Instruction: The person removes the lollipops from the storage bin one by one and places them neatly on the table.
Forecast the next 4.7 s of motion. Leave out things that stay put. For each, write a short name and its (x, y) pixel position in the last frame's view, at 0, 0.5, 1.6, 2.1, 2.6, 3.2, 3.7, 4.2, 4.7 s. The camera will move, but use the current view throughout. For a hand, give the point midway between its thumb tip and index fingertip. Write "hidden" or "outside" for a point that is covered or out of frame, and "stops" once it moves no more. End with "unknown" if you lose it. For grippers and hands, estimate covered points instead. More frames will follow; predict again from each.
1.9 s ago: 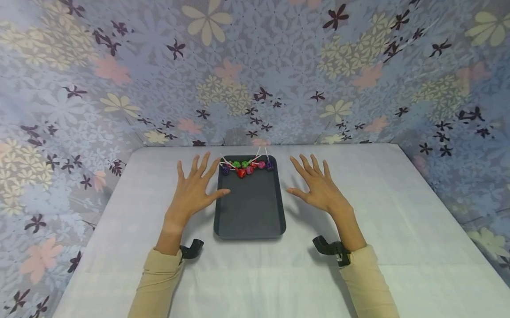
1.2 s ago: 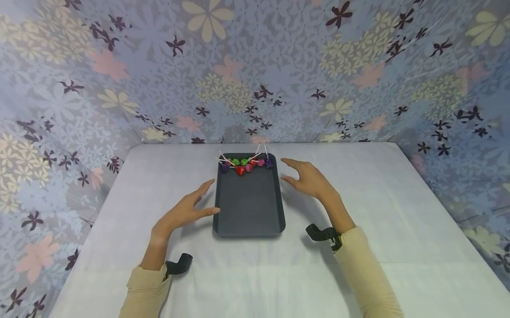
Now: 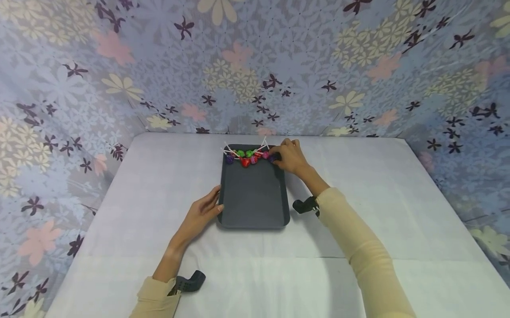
purple lollipop: (273, 157) (272, 155) (297, 157) (301, 158) (301, 157) (302, 157) stops
right hand: (276, 158) (277, 154) (302, 157) (307, 158) (306, 158) (306, 157) (305, 154) (309, 159) (308, 157)

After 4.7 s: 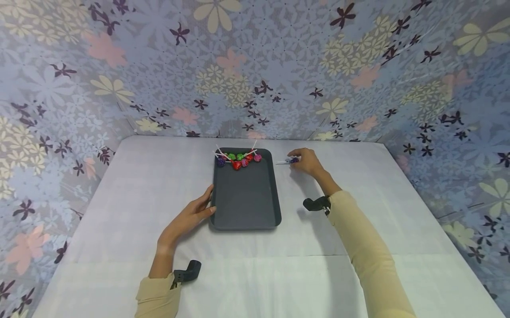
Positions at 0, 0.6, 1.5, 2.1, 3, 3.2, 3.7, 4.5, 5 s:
pink lollipop: (257, 158) (257, 158) (256, 161) (259, 159) (285, 154) (291, 161) (295, 169) stops
right hand: (297, 160) (272, 154) (261, 160) (264, 159) (289, 155) (295, 161) (300, 169) stops

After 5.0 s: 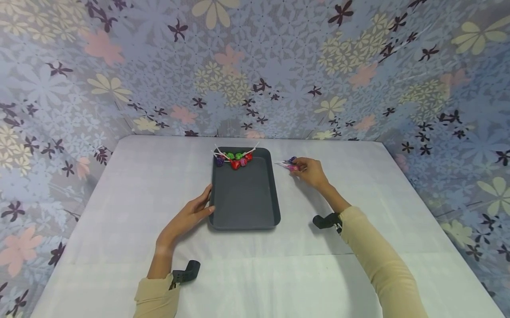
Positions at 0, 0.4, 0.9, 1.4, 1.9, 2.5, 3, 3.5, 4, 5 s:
right hand: (298, 168) (301, 169) (301, 166) (299, 164) (301, 165) (300, 167) (299, 167) (300, 168) (302, 167) (289, 153)

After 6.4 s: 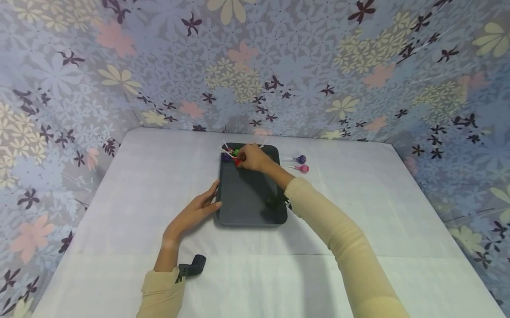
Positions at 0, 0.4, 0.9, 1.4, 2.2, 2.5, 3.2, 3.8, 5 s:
red lollipop: (237, 163) (238, 163) (255, 159) (281, 159) (305, 174) stops
right hand: (244, 164) (244, 165) (261, 160) (286, 160) (312, 174) (311, 176) (312, 177) (313, 171) (273, 155)

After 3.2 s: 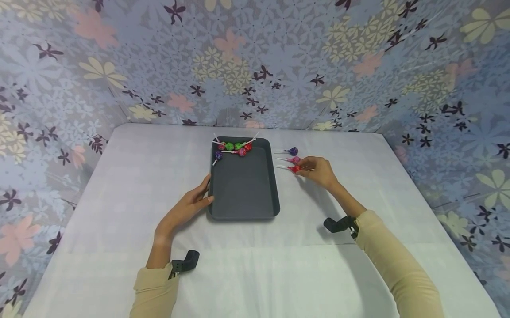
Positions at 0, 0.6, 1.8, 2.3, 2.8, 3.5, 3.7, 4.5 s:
pink lollipop: (242, 152) (242, 152) (242, 152) (241, 153) (240, 154) (244, 154) (247, 151) (270, 160)
right hand: (303, 169) (304, 163) (264, 148) (249, 150) (246, 152) (251, 154) (253, 152) (275, 159)

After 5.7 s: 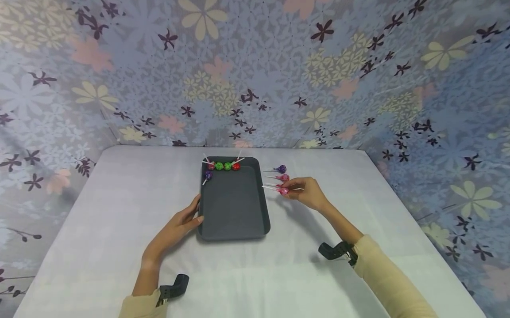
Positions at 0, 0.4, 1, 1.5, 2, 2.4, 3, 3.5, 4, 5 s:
pink lollipop: (284, 191) (287, 195) stops
right hand: (290, 191) (294, 194) (297, 198) (296, 197) (296, 196) (296, 195) (296, 190) (274, 179) (244, 172) (216, 173)

